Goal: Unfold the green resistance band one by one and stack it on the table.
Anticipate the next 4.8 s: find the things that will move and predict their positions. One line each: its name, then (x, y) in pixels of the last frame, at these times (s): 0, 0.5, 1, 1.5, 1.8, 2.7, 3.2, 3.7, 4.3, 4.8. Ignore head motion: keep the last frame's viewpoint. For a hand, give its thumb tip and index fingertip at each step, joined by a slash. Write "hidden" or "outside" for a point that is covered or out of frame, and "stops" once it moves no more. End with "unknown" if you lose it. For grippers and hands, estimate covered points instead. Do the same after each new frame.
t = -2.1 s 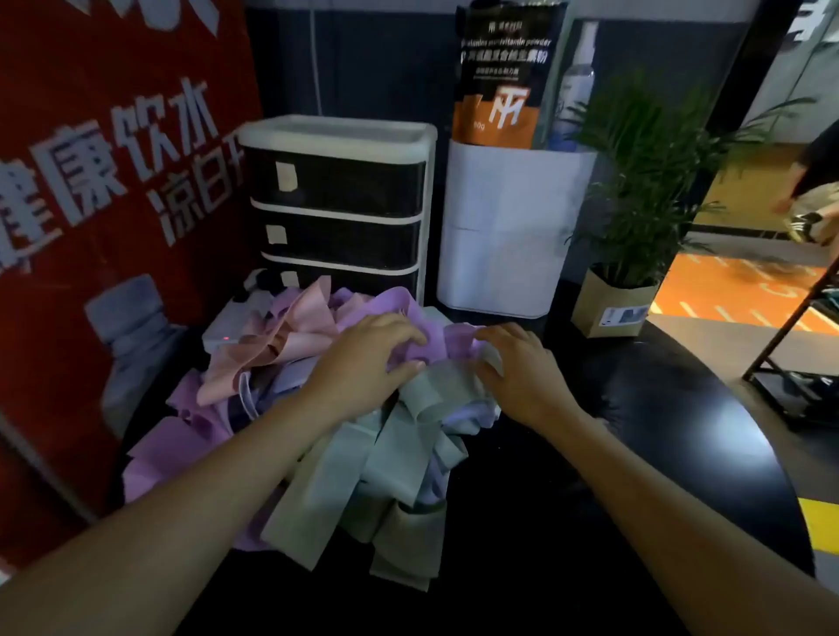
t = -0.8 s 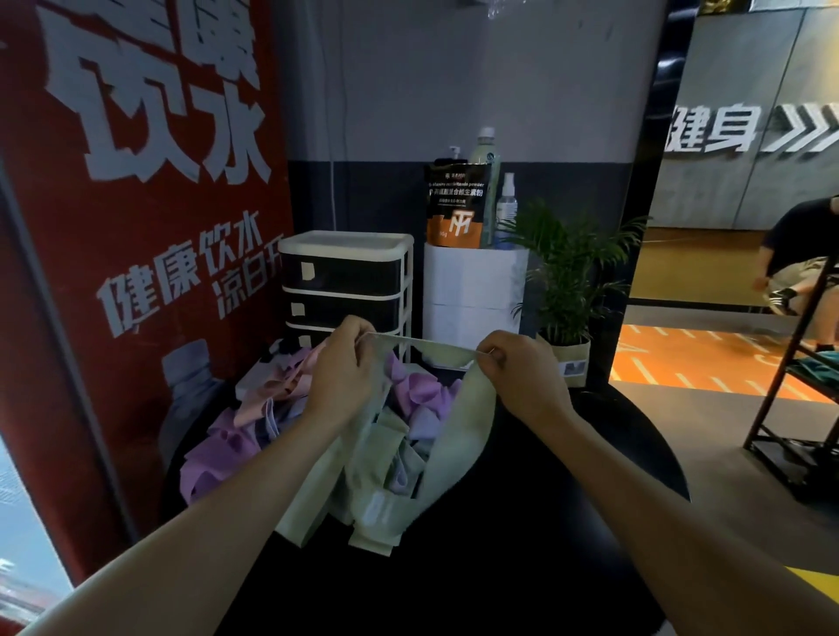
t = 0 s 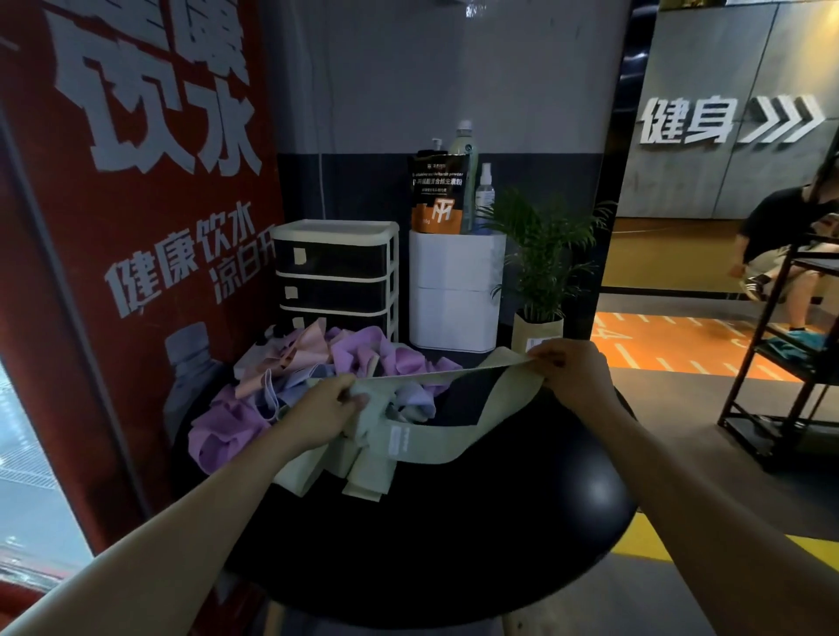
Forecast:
green resistance band: (446, 413) (438, 416) (429, 410) (445, 412) (451, 403) (517, 413) (553, 381) (545, 386) (545, 386) (532, 384)
left hand: (368, 395)/(353, 407) (369, 378)/(343, 393) (374, 389)/(352, 378) (373, 394)/(369, 387) (383, 393)/(386, 402) (434, 460)/(460, 417) (475, 374)/(479, 373) (462, 389)/(462, 370) (500, 402)/(506, 398) (495, 403)/(500, 394)
right hand: (534, 362)/(527, 357) (506, 388)/(504, 378) (504, 403)/(499, 381) (535, 373)/(527, 375) (546, 370)/(535, 380) (611, 390)/(615, 389) (625, 399)/(630, 400) (611, 395)/(610, 406) (591, 406)/(588, 401) (572, 403)/(571, 394)

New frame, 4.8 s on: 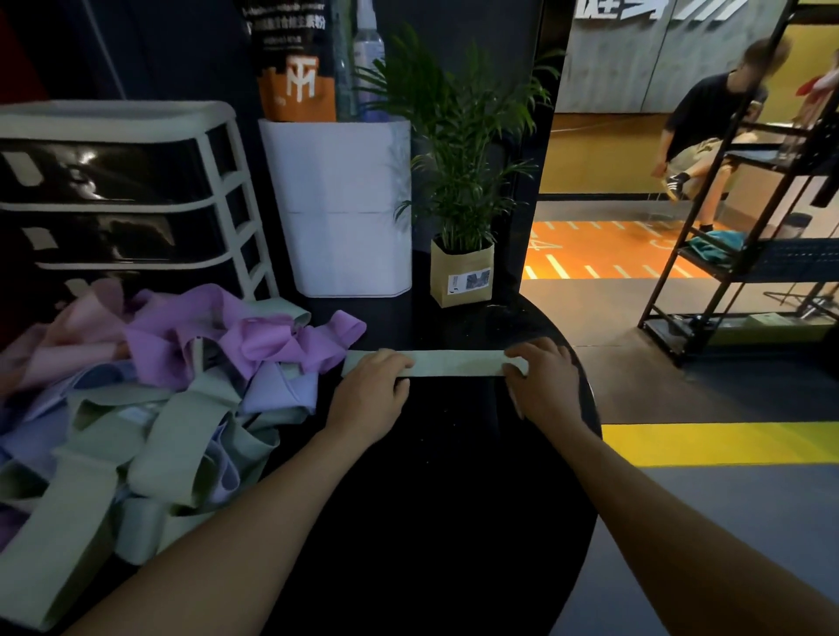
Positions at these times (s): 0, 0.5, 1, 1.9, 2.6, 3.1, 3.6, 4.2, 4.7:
green resistance band: (448, 363) (371, 436) stops
green resistance band: (181, 439) (179, 440) (178, 442) (100, 345) (79, 350) (141, 326) (225, 322) (181, 280) (260, 320)
left hand: (405, 376)/(412, 361) (241, 390)/(258, 365) (102, 454)/(114, 418) (105, 239)/(95, 240) (106, 261)/(86, 259) (95, 178)/(139, 207) (140, 158)/(209, 208) (50, 150)/(52, 159) (81, 234)/(89, 240)
right hand: (507, 362)/(506, 348) (315, 387)/(313, 370) (197, 425)/(204, 412) (151, 244)/(138, 206) (190, 211)/(190, 208) (180, 205)/(185, 208) (192, 224)/(199, 218) (217, 350)/(242, 313) (398, 364)/(406, 363)

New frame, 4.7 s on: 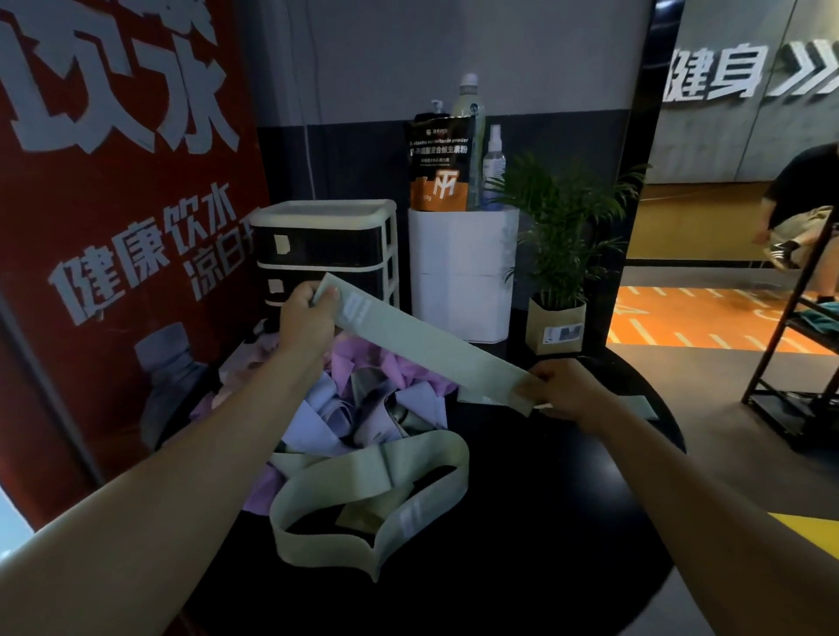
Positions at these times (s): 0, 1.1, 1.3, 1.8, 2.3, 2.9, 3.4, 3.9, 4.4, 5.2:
green resistance band: (426, 345) (570, 382) (569, 383) (566, 381) (567, 383) (557, 417) stops
green resistance band: (371, 498) (371, 498) (371, 498) (371, 498) (371, 498) (371, 498) (410, 496) (431, 478) (376, 430) (430, 384)
left hand: (333, 286)/(339, 289) (470, 378)/(471, 370) (485, 393)/(481, 369) (493, 400)/(496, 389) (492, 399)/(496, 394) (455, 403)/(460, 394) (402, 453)/(407, 439) (397, 535)/(399, 508) (382, 365)/(378, 368) (415, 270)/(419, 285)
right hand: (513, 387)/(517, 389) (644, 399)/(640, 398) (633, 395)/(637, 384) (590, 405)/(583, 398) (590, 405)/(582, 399) (500, 425)/(498, 413) (454, 456)/(453, 453) (464, 450)/(457, 447) (428, 369)/(434, 379) (460, 269)/(469, 290)

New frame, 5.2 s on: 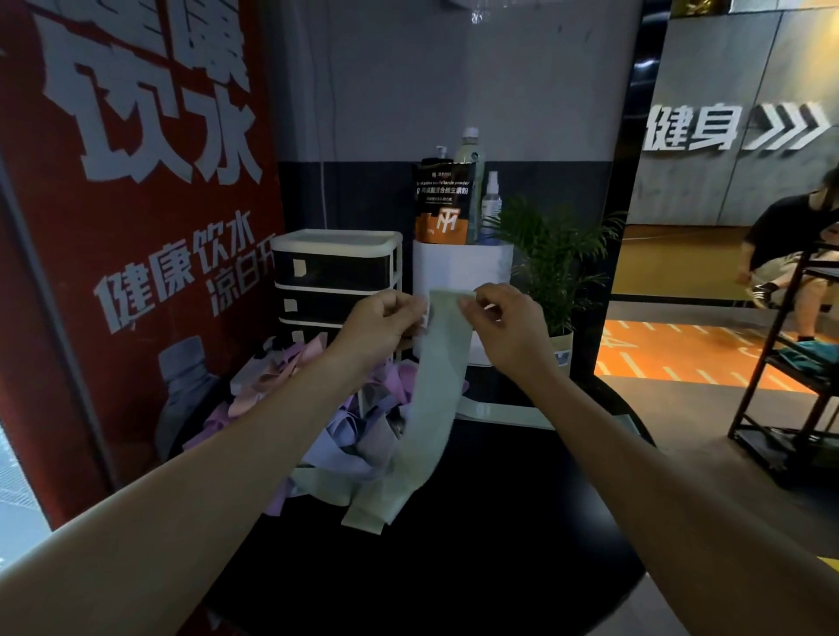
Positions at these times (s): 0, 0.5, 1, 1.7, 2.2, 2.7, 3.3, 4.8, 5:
green resistance band: (430, 400) (448, 369) (467, 363) (544, 394) (550, 408) (550, 409) (543, 406) (531, 416) (531, 416)
left hand: (425, 295)/(427, 308) (443, 269)/(454, 267) (392, 302)/(400, 299) (451, 367)/(452, 369) (467, 394)/(473, 388) (472, 410)/(467, 390) (489, 417)/(484, 412) (382, 441)/(387, 424) (367, 446)/(363, 439)
right hand: (463, 296)/(470, 314) (466, 295)/(463, 287) (504, 415)/(518, 412) (625, 411)/(627, 413) (631, 420)/(630, 423) (627, 421)/(634, 415) (572, 426)/(566, 421) (406, 455)/(410, 440) (406, 458)/(407, 447)

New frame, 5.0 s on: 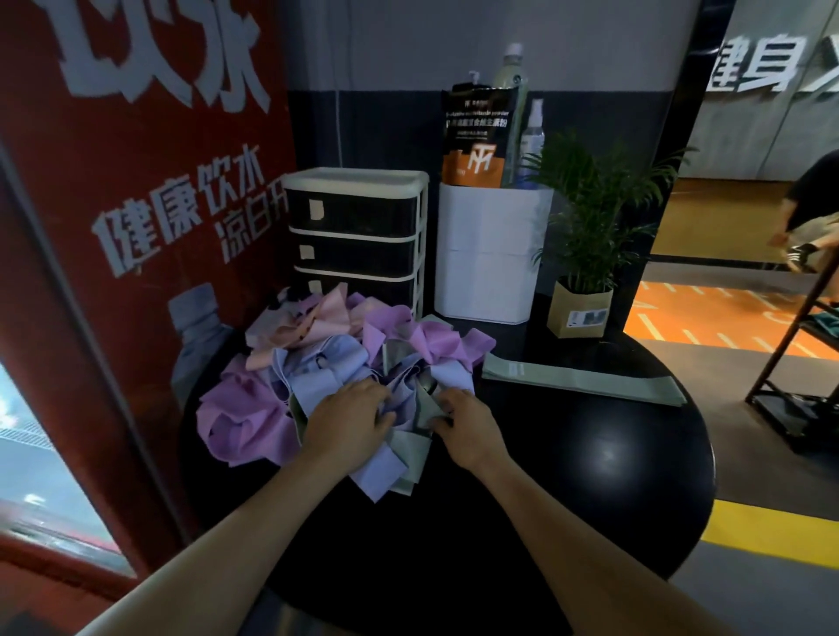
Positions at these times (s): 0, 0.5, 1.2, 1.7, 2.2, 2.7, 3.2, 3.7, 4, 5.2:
green resistance band: (426, 413) (424, 366) (470, 371) (499, 364) (539, 355) (599, 371) (598, 364) (599, 370) (602, 367) (593, 361)
left hand: (396, 405)/(390, 397) (388, 374)/(383, 370) (448, 289)/(448, 286) (500, 284)/(496, 272) (557, 331)/(559, 315) (485, 398)/(478, 393) (493, 341)/(491, 338) (496, 357)/(495, 352) (496, 358)/(491, 347) (486, 368)/(489, 360)
right hand: (435, 418)/(436, 407) (444, 305)/(441, 303) (483, 286)/(490, 281) (501, 310)/(502, 301) (568, 279)/(577, 282) (679, 346)/(682, 343) (687, 373)/(684, 375) (674, 387)/(672, 388) (659, 375)/(669, 361) (572, 385)/(564, 371)

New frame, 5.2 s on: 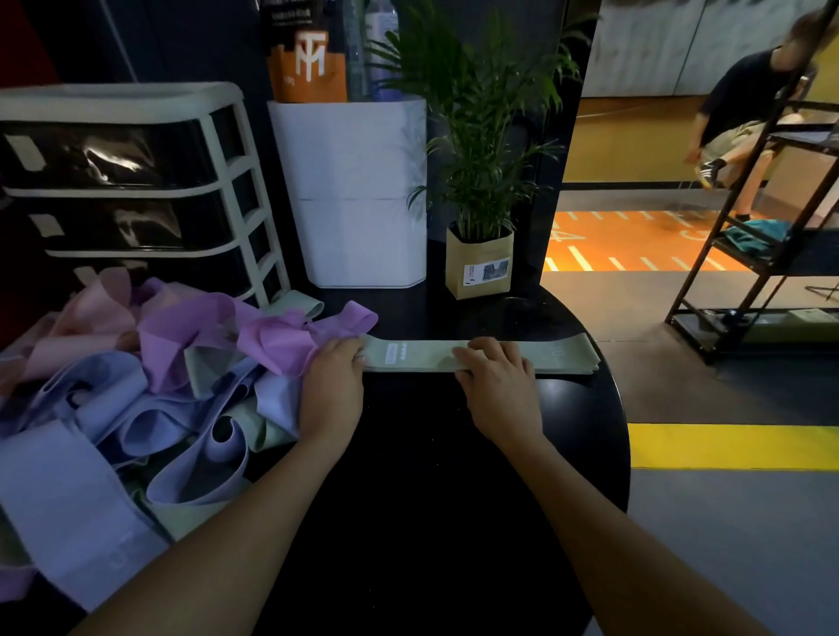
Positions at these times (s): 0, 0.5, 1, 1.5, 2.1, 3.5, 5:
green resistance band: (452, 355) (443, 362) (355, 430) stops
green resistance band: (256, 422) (256, 422) (262, 419) (268, 416) (214, 363) (214, 326) (257, 366)
left hand: (354, 357)/(360, 344) (365, 359)/(369, 346) (281, 368)/(297, 346) (192, 427)/(202, 404) (177, 349)/(172, 294) (106, 317)/(59, 348) (79, 332)/(82, 351)
right hand: (461, 366)/(454, 346) (461, 365)/(452, 350) (357, 386)/(349, 369) (278, 438)/(267, 410) (166, 270)/(152, 277) (362, 200)/(343, 183) (393, 330)/(400, 320)

